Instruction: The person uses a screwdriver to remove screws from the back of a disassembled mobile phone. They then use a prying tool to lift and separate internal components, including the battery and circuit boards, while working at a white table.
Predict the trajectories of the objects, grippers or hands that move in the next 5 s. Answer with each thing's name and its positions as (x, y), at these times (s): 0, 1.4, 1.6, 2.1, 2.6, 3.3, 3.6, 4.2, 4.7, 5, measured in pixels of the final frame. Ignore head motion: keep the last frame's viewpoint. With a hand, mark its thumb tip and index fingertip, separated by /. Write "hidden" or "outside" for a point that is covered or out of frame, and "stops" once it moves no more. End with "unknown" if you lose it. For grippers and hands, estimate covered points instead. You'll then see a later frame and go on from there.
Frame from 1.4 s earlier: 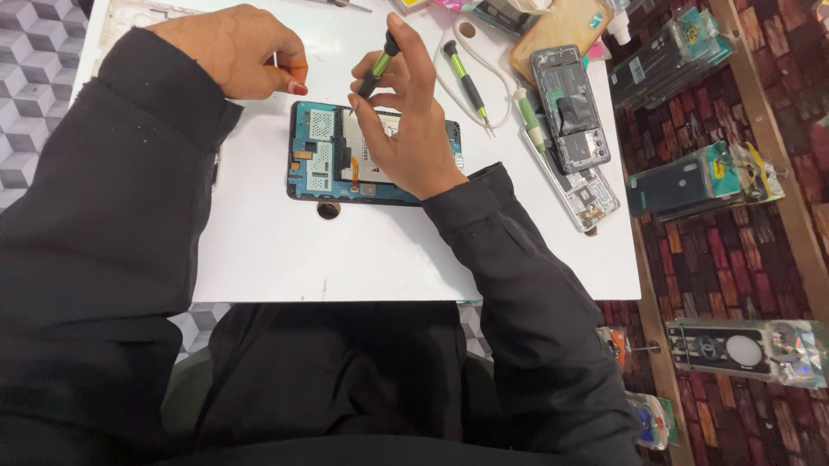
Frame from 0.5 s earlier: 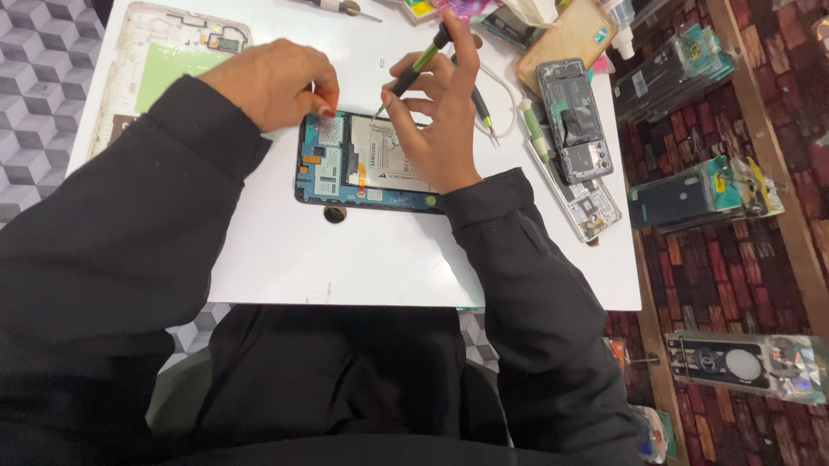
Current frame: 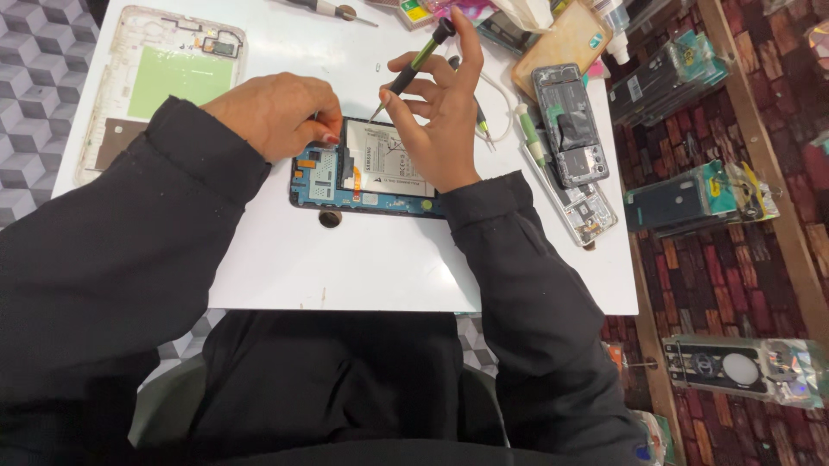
left hand: (328, 135)/(325, 132) (325, 142)/(324, 138) (328, 142)/(324, 135) (326, 127)/(314, 116) (322, 121)/(310, 110) (312, 108)/(311, 100) (295, 108)/(299, 104) (298, 131)/(297, 116) (293, 108)/(291, 96) (298, 133)/(297, 118)
right hand: (389, 95)/(459, 18) (388, 96)/(449, 13) (388, 97)/(448, 14) (388, 95)/(450, 13) (388, 95)/(451, 16) (386, 94)/(451, 18) (387, 93)/(451, 18) (387, 95)/(443, 20) stops

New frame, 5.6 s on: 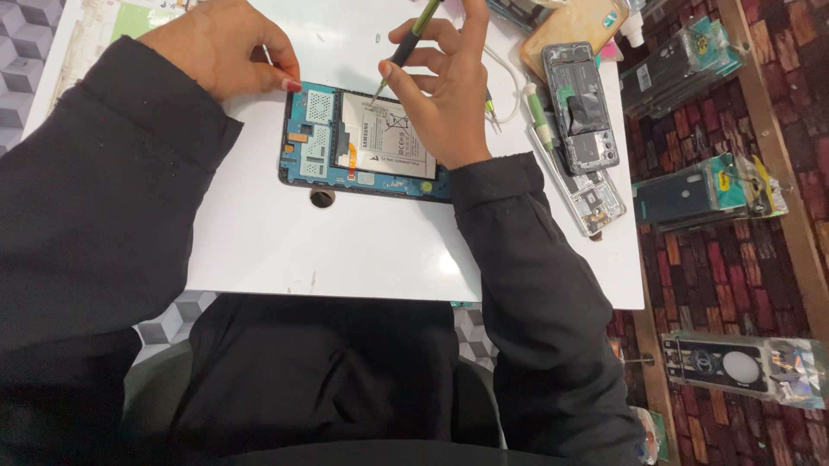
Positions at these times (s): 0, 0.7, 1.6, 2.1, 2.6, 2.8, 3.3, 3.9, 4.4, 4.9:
green and black precision screwdriver: (412, 36) (309, 42) (319, 62) (336, 59) (334, 58) (330, 62) (342, 54) (358, 39) (325, 78) (323, 85)
left hand: (291, 89)/(289, 74) (288, 89)/(267, 75) (291, 90)/(275, 80) (299, 84)/(288, 74) (300, 55)/(275, 46) (299, 52)/(274, 42) (299, 57)/(278, 44) (313, 55)/(300, 36) (293, 29)/(272, 17) (291, 31)/(270, 18)
right hand: (388, 64)/outside (304, 73)/(317, 2) (325, 97)/(311, 34) (333, 78)/(329, 25) (325, 74)/(329, 24) (323, 78)/(328, 27) (327, 71)/(341, 17) (344, 50)/(362, 7) (306, 89)/(324, 27) (302, 95)/(314, 34)

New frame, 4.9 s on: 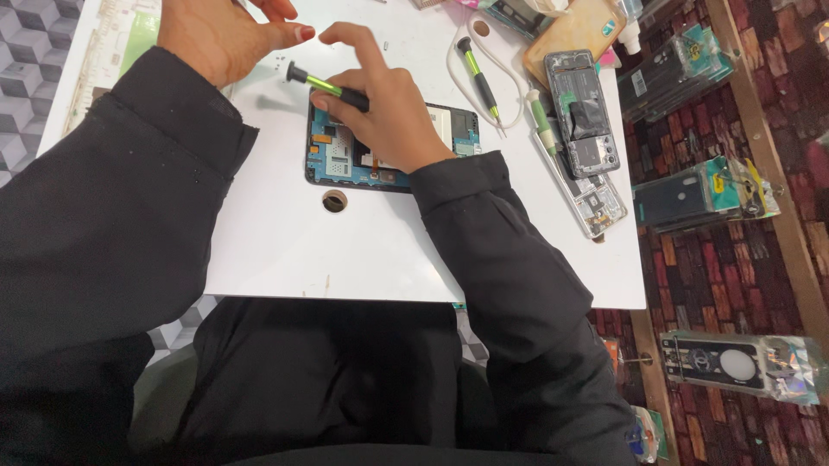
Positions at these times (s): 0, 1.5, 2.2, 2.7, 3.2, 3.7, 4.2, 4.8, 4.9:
green and black precision screwdriver: (337, 91) (360, 45) (360, 47) (336, 44) (341, 35) (330, 36) (328, 45) (336, 40) (329, 46)
left hand: (303, 37)/(283, 24) (309, 132)/(297, 90) (310, 133)/(294, 91) (308, 132)/(297, 90) (276, 55)/(265, 47) (250, 36)/(256, 34) (249, 59)/(288, 47) (236, 43)/(277, 40) (241, 47)/(281, 43)
right hand: (316, 100)/(330, 41) (353, 52)/(391, 2) (351, 53)/(387, 6) (341, 53)/(361, 12) (321, 55)/outside (308, 49)/outside (318, 42)/(341, 4) (326, 38)/outside (327, 40)/outside

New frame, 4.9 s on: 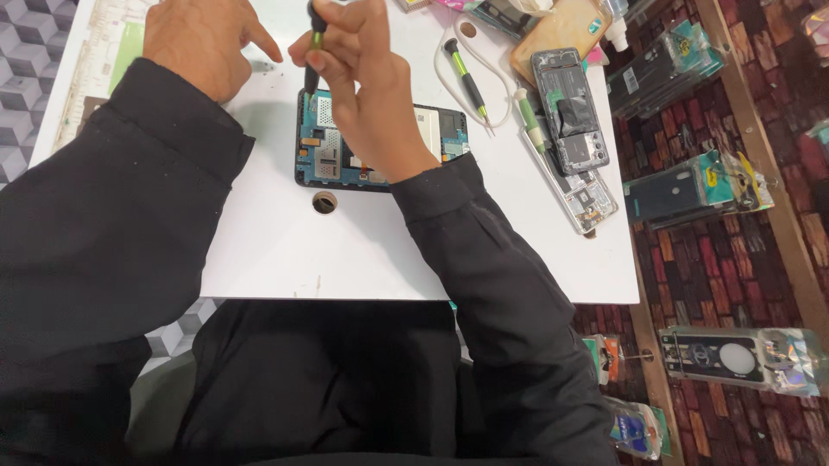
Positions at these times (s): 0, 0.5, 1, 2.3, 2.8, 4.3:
green and black precision screwdriver: (315, 52) (323, 45) (326, 51) (332, 39) (355, 28) (403, 73)
left hand: (231, 55)/(270, 50) (245, 71)/(275, 64) (239, 69)/(275, 62) (276, 74)/(282, 64) (276, 29)/(275, 28) (341, 72)/(370, 45)
right hand: (312, 46)/(326, 6) (303, 60)/(330, 3) (315, 59)/(340, 16) (306, 59)/outside (338, 36)/outside (394, 56)/(387, 27)

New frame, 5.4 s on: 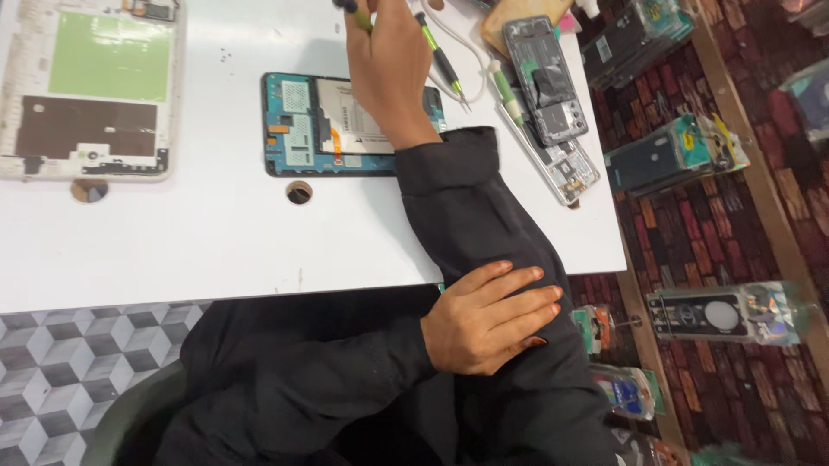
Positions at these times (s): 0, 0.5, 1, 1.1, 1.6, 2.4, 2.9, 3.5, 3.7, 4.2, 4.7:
green and black precision screwdriver: (361, 17) (439, 7) outside (474, 56) (134, 347) (149, 385) (335, 110) (318, 136) (320, 137) (325, 131) (317, 136)
left hand: (538, 340)/(554, 310) (533, 437)/(563, 413) (457, 305)/(467, 305) (461, 296)/(472, 293) (460, 332)/(470, 326) (350, 142)/(358, 132) (314, 40)/(319, 33) (304, 74)/(309, 51) (298, 56)/(303, 45) (286, 69)/(292, 64) (272, 121)/(276, 106)
right hand: outside/(368, 2) outside outside (400, 20)/outside (91, 308)/(86, 270) (144, 337)/(100, 294) (295, 124)/(288, 109) (305, 150)/(291, 121) (303, 150)/(292, 121) (298, 140)/(287, 122) (296, 153)/(283, 136)

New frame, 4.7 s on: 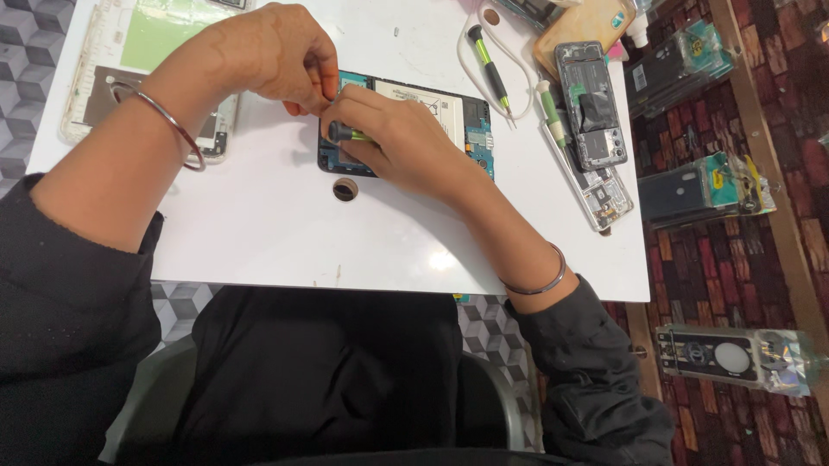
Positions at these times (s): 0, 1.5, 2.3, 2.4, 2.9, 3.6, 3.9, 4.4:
green and black precision screwdriver: (364, 136) (357, 136) (360, 137) (360, 138) (383, 113) (385, 75) (387, 80) (353, 78)
left hand: (316, 113)/(322, 99) (312, 128)/(322, 99) (311, 127)/(321, 99) (312, 129)/(320, 99) (312, 127)/(324, 101) (324, 143)/(319, 103) stops
right hand: (340, 150)/(332, 131) (338, 149)/(325, 126) (339, 150)/(328, 132) (336, 148)/(328, 134) (358, 114)/(358, 110) (376, 70)/(431, 10) (371, 76)/(423, 24) (338, 122)/(393, 18)

